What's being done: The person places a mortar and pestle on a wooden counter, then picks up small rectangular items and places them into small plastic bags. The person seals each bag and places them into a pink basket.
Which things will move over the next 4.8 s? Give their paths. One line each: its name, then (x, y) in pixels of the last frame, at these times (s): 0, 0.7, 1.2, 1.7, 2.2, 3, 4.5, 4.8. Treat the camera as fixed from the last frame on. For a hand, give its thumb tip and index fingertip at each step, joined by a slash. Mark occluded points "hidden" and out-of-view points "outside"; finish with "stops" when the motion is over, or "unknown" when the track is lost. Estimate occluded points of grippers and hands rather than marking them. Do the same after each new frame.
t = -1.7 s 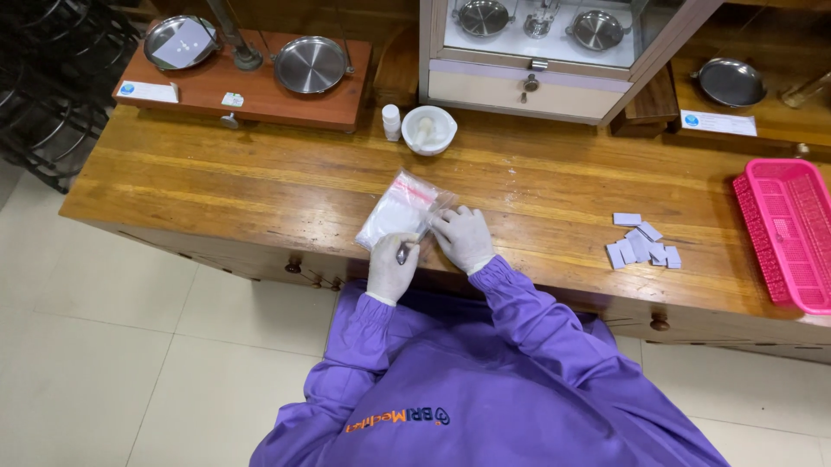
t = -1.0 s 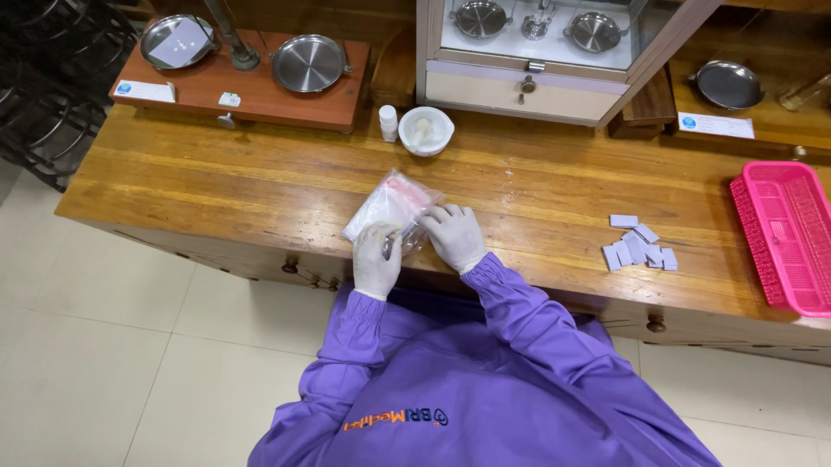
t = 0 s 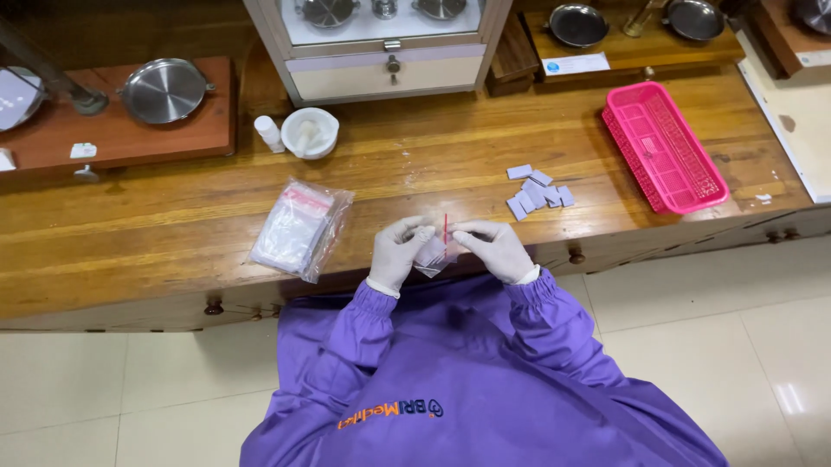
small red-striped zip bag: (436, 249) (461, 244) (454, 246) (452, 242) (463, 244) (462, 253) (466, 243) (466, 242)
small folded paper packet: (552, 195) (552, 195) (552, 195) (552, 195) (552, 195) (552, 195) (544, 198) (531, 192)
left hand: (433, 229)/(430, 216) (464, 256)/(461, 250) (461, 255)/(454, 257) (458, 252)/(454, 254) (457, 246)/(452, 243) (464, 247)/(464, 244) (468, 230)/(469, 232) (469, 229)/(469, 231)
right hand: (453, 235)/(448, 227) (454, 273)/(459, 265) (462, 260)/(470, 259) (464, 257)/(471, 261) (477, 244)/(481, 241) (479, 259)/(473, 257) (530, 209)/(540, 203) (534, 201)/(539, 197)

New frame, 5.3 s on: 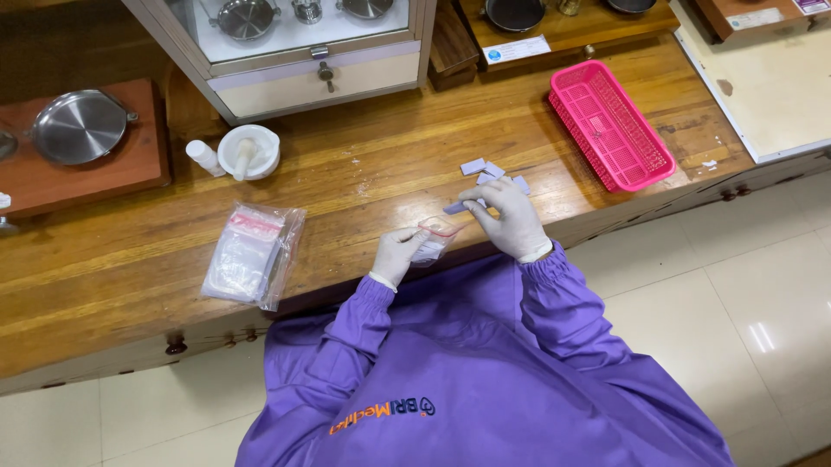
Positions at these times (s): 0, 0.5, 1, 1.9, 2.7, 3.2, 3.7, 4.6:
small folded paper packet: (456, 208) (444, 232) hidden hidden hidden hidden hidden hidden
small folded paper packet: (476, 204) (474, 203) (473, 202) (466, 195) (445, 226) hidden hidden hidden
small folded paper packet: (484, 195) (484, 195) (484, 195) (484, 195) (484, 195) (484, 195) (480, 190) (447, 222)
right hand: (464, 204)/(456, 198) (445, 230)/(448, 227) (474, 212)/(487, 208) (476, 200)/(476, 191) (449, 216)/(450, 209) (434, 221)/(441, 226) (487, 191)/(495, 190) (452, 215)/(448, 211)

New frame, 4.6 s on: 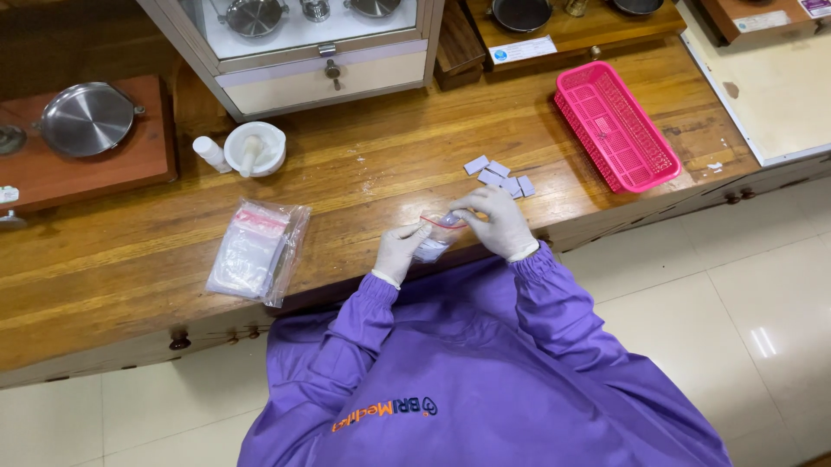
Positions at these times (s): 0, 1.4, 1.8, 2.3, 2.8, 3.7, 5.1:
small red-striped zip bag: (438, 239) (427, 244) (415, 246) (412, 248) (408, 245) (412, 242) (426, 206)
left hand: (438, 225)/(433, 220) (423, 228)/(419, 221) (415, 235)/(410, 229) (403, 237)/(402, 232) (389, 234)/(389, 230) (382, 232)/(383, 225) (425, 262)/(418, 240)
right hand: (455, 213)/(451, 209) (426, 235)/(430, 228) (413, 236)/(417, 235) (413, 241)/(417, 238) (424, 239)/(427, 238) (426, 247)/(431, 238) (446, 212)/(439, 199)

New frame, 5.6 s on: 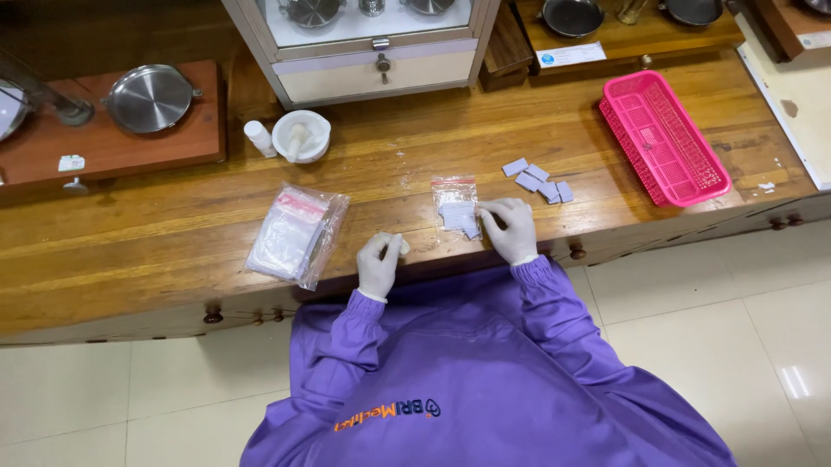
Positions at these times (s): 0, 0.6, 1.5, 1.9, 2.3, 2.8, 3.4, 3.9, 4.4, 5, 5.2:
pack of clear zip bags: (296, 235) (296, 235) (273, 231) (271, 232) (273, 230) (289, 235) stops
small red-striped zip bag: (456, 206) (456, 151) (448, 151) stops
small red-striped zip bag: hidden hidden hidden hidden (315, 239) (387, 252) (432, 235) (451, 242) (460, 278) (470, 241) (467, 238)
left hand: (403, 236)/(405, 252) (417, 245)/(416, 253) (298, 251)/(285, 234) (295, 253)/(279, 236) (335, 251)/(288, 230) (378, 241)/(370, 233) (458, 253)/(441, 243) (438, 245)/(434, 250) (468, 269)/(476, 252) (472, 230)/(473, 225) (471, 227)/(472, 222)
right hand: (481, 212)/(477, 208) (462, 178)/(448, 167) (314, 240)/(309, 236) (308, 232)/(308, 232) (324, 232)/(318, 230) (410, 230)/(402, 228) (444, 247)/(452, 241) (458, 241)/(461, 237) (482, 263)/(469, 259) (536, 175)/(539, 166) (526, 171)/(536, 162)

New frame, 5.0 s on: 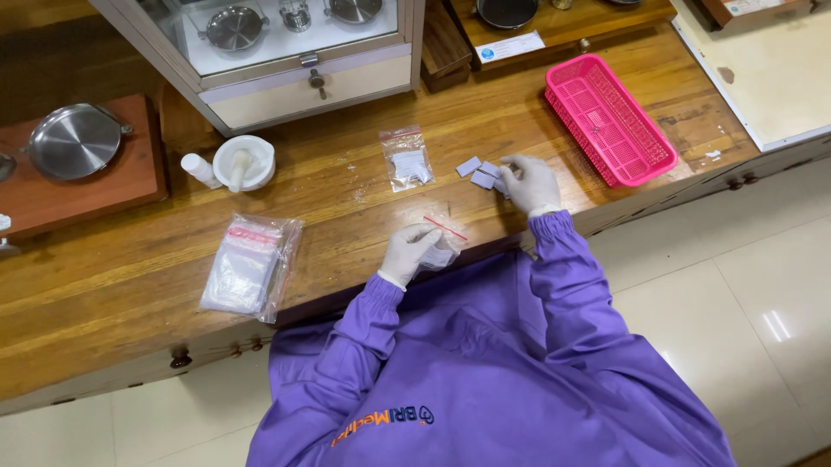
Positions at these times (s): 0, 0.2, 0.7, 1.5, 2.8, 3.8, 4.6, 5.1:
small folded paper packet: (490, 169) (486, 166) (490, 162) (448, 213) (433, 233) (445, 233) (445, 238) hidden
small folded paper packet: (483, 179) (483, 179) (483, 179) (483, 179) (481, 178) (445, 211) hidden hidden
left hand: (441, 232)/(441, 227) (439, 230)/(439, 225) (437, 229)/(435, 222) (440, 229)/(437, 222) (432, 219)/(433, 216) (436, 227)/(436, 212) (440, 224)/(442, 212) (428, 213)/(438, 206)
right hand: (498, 170)/(499, 160) (488, 166)/(497, 156) (493, 166)/(501, 162) (450, 206)/(450, 201) (485, 185)/(493, 175) (448, 202)/(448, 197) (449, 222)/(453, 220) (433, 245)/(435, 230)

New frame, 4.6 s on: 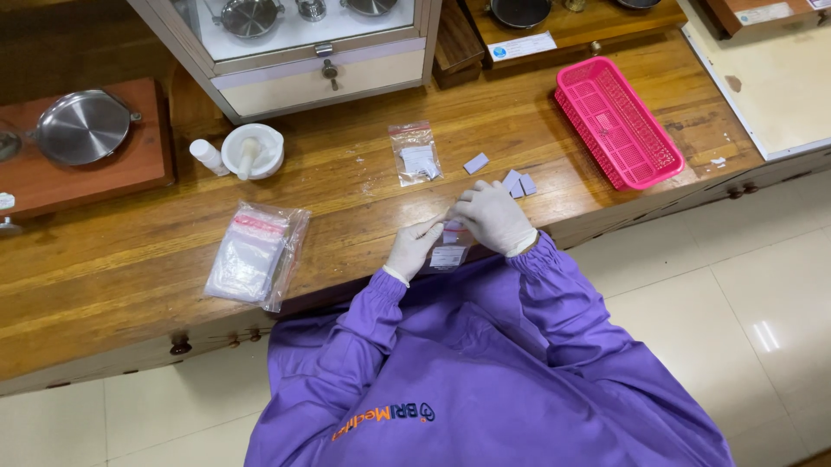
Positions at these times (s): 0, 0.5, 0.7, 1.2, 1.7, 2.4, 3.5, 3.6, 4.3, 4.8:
small red-striped zip bag: (449, 246) (448, 246) (447, 246) (453, 234) (447, 230) (450, 234) (460, 243) (461, 243) (423, 250) (406, 257)
small folded paper packet: (476, 162) (476, 162) (476, 162) (476, 162) (476, 167) (461, 194) (456, 236) (456, 236) hidden hidden
left hand: (445, 223)/(447, 211) (434, 211)/(445, 205) (436, 211)/(443, 206) (452, 232)/(449, 219) (451, 229)/(446, 214) (452, 230)/(448, 218) (449, 224)/(447, 219) (448, 225)/(446, 221) (419, 239)/(416, 233) (402, 245)/(400, 239)
right hand: (455, 221)/(459, 219) (438, 243)/(441, 229) (444, 246)/(446, 237) (470, 180)/(469, 172) (475, 168)/(485, 161) (466, 189)/(469, 180) (458, 229)/(459, 225) (460, 229)/(462, 224) (422, 244)/(424, 237) (406, 249)/(410, 246)

